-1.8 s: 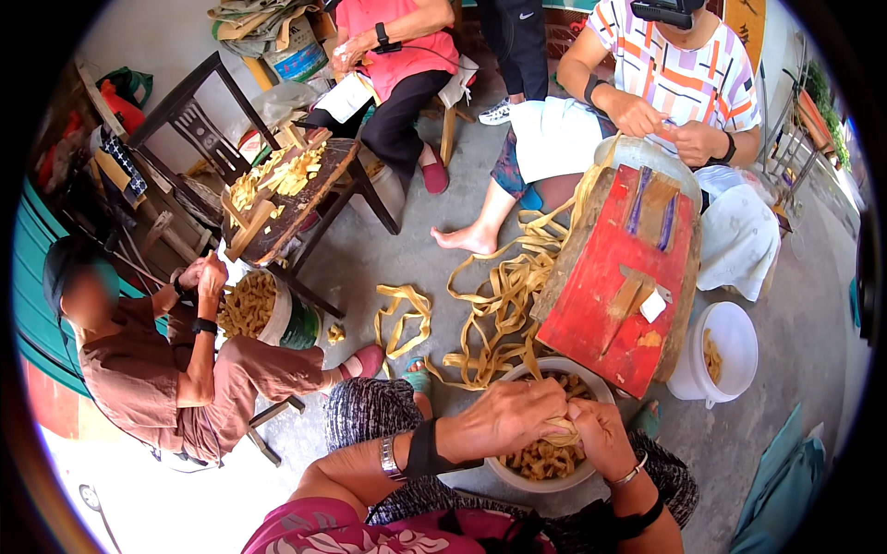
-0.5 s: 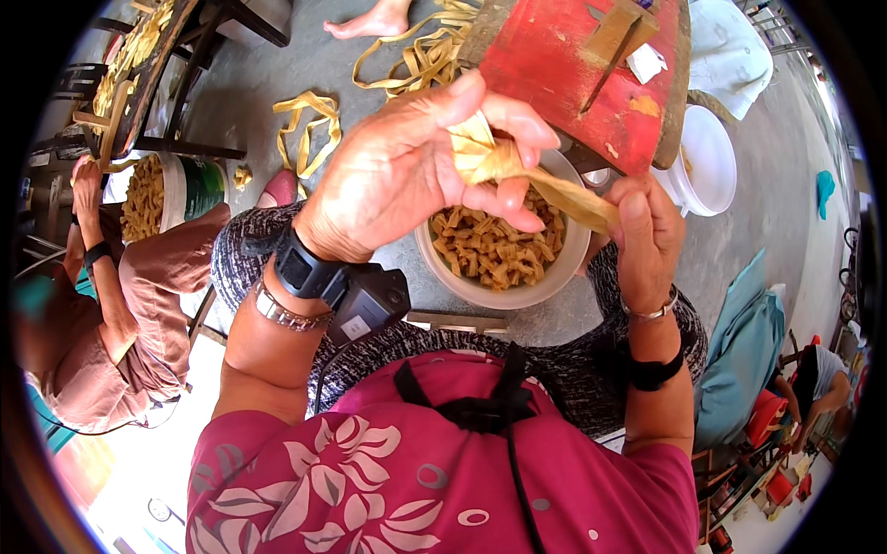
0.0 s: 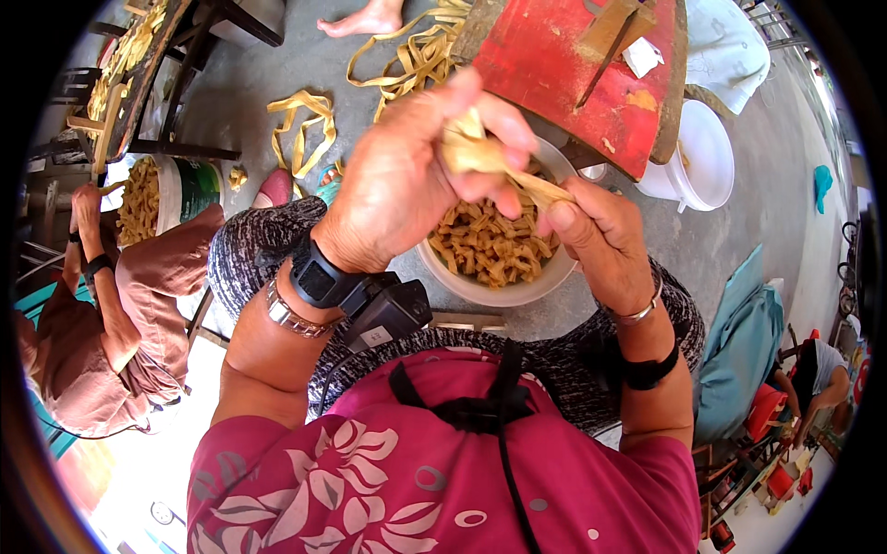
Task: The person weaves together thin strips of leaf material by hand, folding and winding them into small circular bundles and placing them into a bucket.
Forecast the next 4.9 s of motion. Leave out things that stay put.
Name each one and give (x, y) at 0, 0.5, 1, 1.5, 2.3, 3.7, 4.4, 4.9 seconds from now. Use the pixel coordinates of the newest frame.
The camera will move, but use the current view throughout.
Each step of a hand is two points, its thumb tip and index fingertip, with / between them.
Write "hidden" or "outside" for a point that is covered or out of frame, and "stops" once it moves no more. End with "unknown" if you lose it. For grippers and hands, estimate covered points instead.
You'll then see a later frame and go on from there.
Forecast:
long tan leaf strip: (502, 163) (512, 158) (533, 153) (620, 55) (518, 209) (561, 212) (532, 221) (514, 169)
left hand: (440, 63)/(512, 140) (518, 112)/(530, 142) (514, 101)/(520, 109) (594, 24)/(591, 32) (509, 170)/(543, 181) (542, 208)/(564, 144) (540, 163)/(577, 194) (510, 136)/(518, 166)
right hand: (554, 212)/(547, 227) (560, 208)/(556, 216) (591, 199)/(596, 225) (672, 95)/(679, 122) (501, 334)/(509, 328) (586, 200)/(546, 198) (607, 187)/(572, 163) (567, 200)/(570, 203)

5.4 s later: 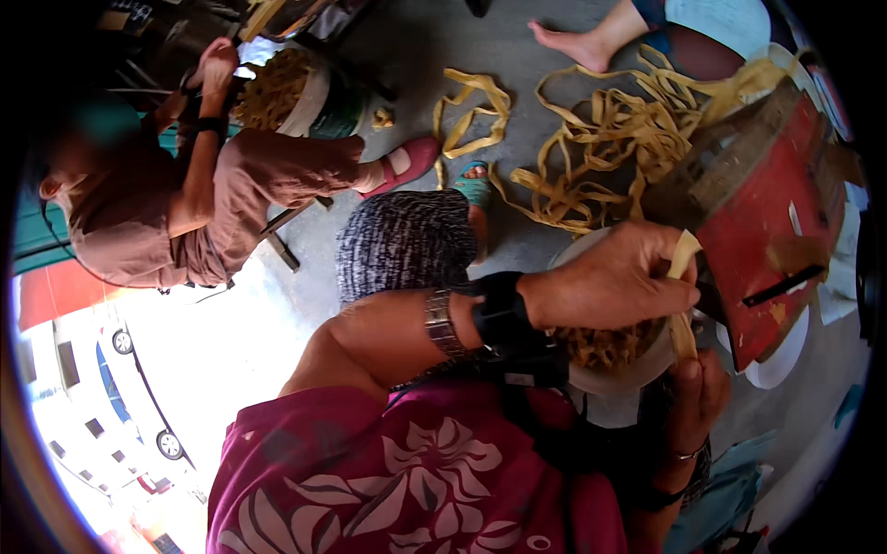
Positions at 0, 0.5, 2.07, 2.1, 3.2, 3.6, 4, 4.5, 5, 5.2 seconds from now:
long tan leaf strip: (681, 307) (784, 313) (699, 427) (694, 427) (695, 355) (674, 346) (660, 322) (657, 310) (673, 318) (681, 319)
left hand: (692, 307)/(685, 301) (789, 283)/(782, 277) (675, 457)/(648, 450) (667, 465)/(648, 451) (673, 360)/(740, 307) (716, 333)/(722, 321) (717, 268)/(707, 334) (696, 256)/(697, 318) (702, 289)/(683, 308) (704, 269)/(688, 284)
right hand: (682, 361)/(678, 363) (798, 356)/(770, 371) (725, 435)/(709, 415) (719, 434)/(705, 415) (730, 346)/(694, 334) (722, 335)/(717, 306) (738, 355)/(705, 344) (672, 355)/(658, 352) (676, 358)/(671, 362) (690, 372)/(679, 380)

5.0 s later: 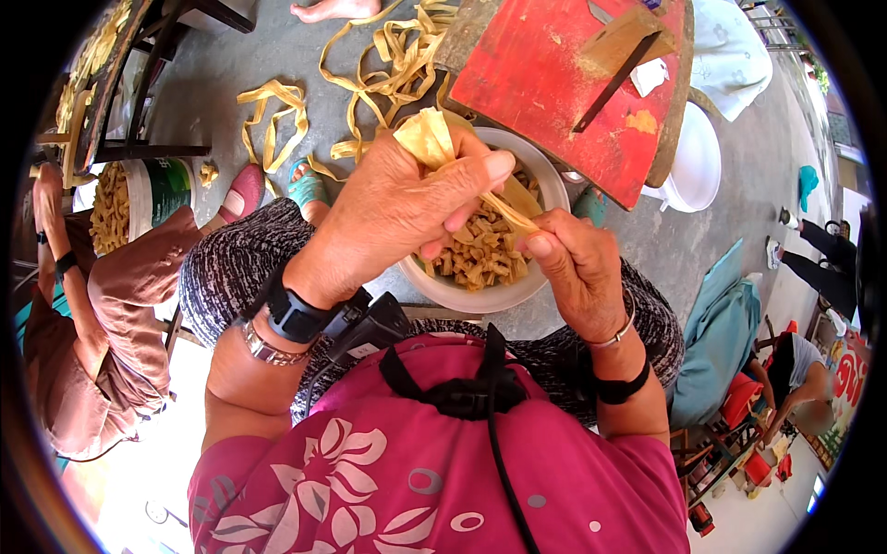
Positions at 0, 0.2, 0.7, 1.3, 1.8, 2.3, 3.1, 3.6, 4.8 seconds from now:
long tan leaf strip: (492, 198) (495, 195) (636, 94) (623, 215) (477, 261) (443, 199) (390, 200) (434, 202) (390, 180)
left hand: (493, 150)/(496, 183) (469, 127)/(468, 155) (612, 44)/(597, 53) (555, 227)/(516, 228) (445, 124)/(491, 156) (463, 238)/(445, 269) (381, 222)/(388, 190) (427, 217)/(431, 122) (289, 115)/(367, 168)
right hand: (528, 237)/(533, 244) (554, 244)/(555, 258) (701, 153)/(666, 182) (725, 234)/(685, 238) (600, 354)/(574, 365) (525, 218)/(495, 178) (406, 213)/(415, 182) (446, 179)/(445, 173) (492, 190)/(480, 188)

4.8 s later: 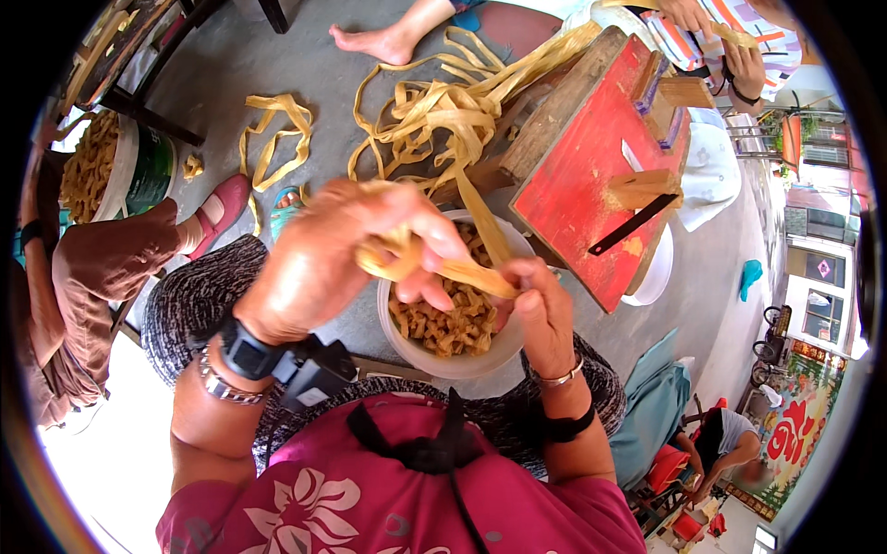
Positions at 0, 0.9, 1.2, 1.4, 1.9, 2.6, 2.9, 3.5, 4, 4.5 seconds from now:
long tan leaf strip: (450, 266) (474, 266) (481, 267) (526, 259) (638, 240) (631, 244) (623, 278) (542, 403) hidden hidden
left hand: (404, 185)/(453, 258) (475, 234)/(470, 243) (472, 217)/(470, 232) (519, 200)/(514, 216) (652, 205)/(633, 201) (626, 171)/(603, 170) (650, 198)/(640, 200) (546, 397)/(547, 386) (456, 249)/(454, 239) (338, 245)/(333, 227)
right hand: (525, 291)/(501, 280) (505, 295)/(502, 300) (510, 308)/(514, 317) (558, 303)/(548, 318) (651, 285)/(624, 285) (641, 272)/(612, 276) (621, 286)/(598, 281) (543, 291)/(531, 273) (522, 309)/(509, 297) (495, 314)/(487, 303)

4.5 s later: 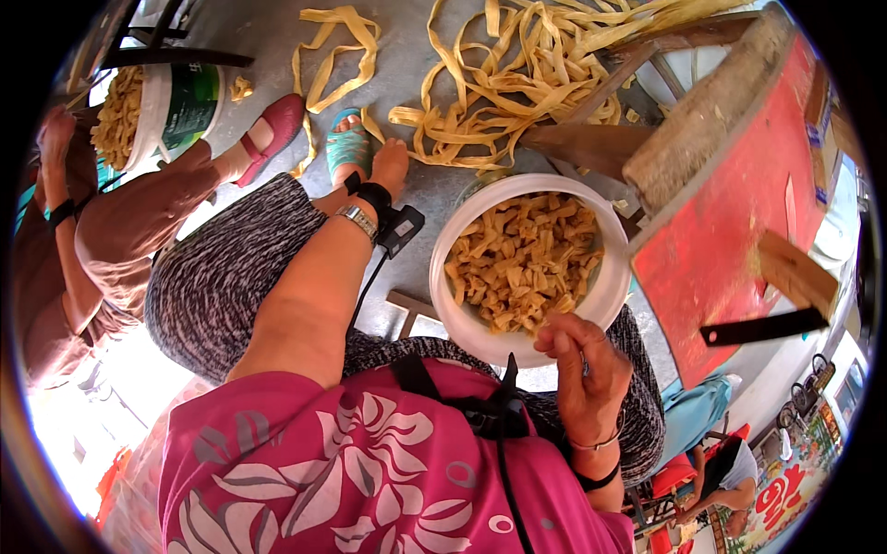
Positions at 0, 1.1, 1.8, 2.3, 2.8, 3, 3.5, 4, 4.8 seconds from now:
long tan leaf strip: (413, 122) (561, 157) (527, 372) (585, 391) (571, 325) (544, 293) (668, 362) (657, 339) (637, 300)
left hand: (408, 173)/(403, 152) (489, 144)/(475, 199) (523, 310)/(547, 354) (547, 472)/(530, 462) (546, 479)/(555, 489) (545, 457)/(573, 473) (574, 479)/(594, 472) (601, 452)/(633, 397) (603, 412)/(621, 359)
right hand: (560, 336)/(556, 320) (548, 375)/(546, 309) (511, 539)/(494, 505) (612, 536)/(596, 499) (632, 413)/(592, 384) (622, 443)/(561, 389) (655, 389)/(647, 336) (650, 331)/(691, 302) (642, 375)/(649, 298)

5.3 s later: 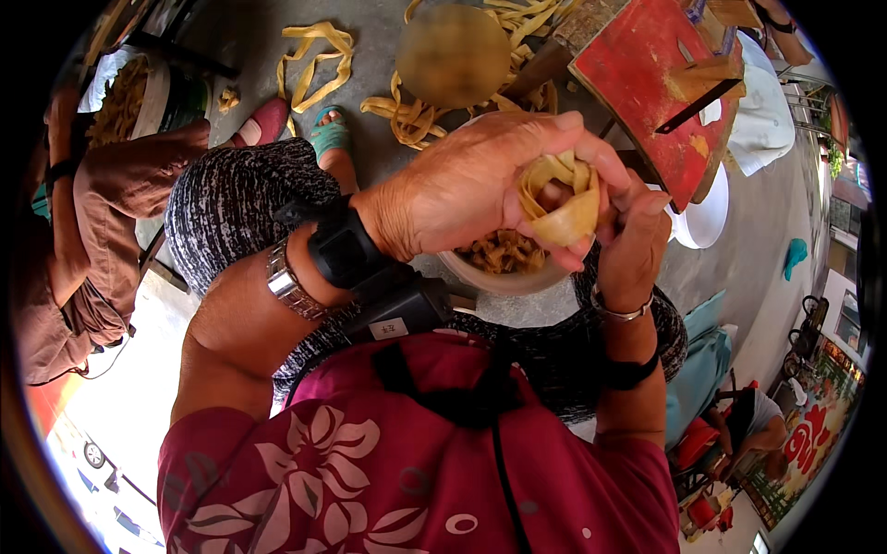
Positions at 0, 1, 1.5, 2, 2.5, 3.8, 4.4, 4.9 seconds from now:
long tan leaf strip: (559, 198) (543, 161) (563, 174) (697, 150) (683, 111) (561, 132) (638, 209) (604, 186)
left hand: (569, 101)/(618, 182) (546, 71)/(592, 152) (596, 161)/(593, 164) (710, 112)/(701, 122) (669, 51)/(659, 58) (619, 246)/(636, 210) (652, 205)/(681, 162) (610, 186)/(651, 126)
right hand: (665, 188)/(590, 179) (583, 212)/(568, 233) (591, 222)/(584, 233) (708, 197)/(688, 213) (698, 140)/(694, 152) (658, 189)/(623, 218) (682, 208)/(621, 164) (639, 175)/(591, 178)

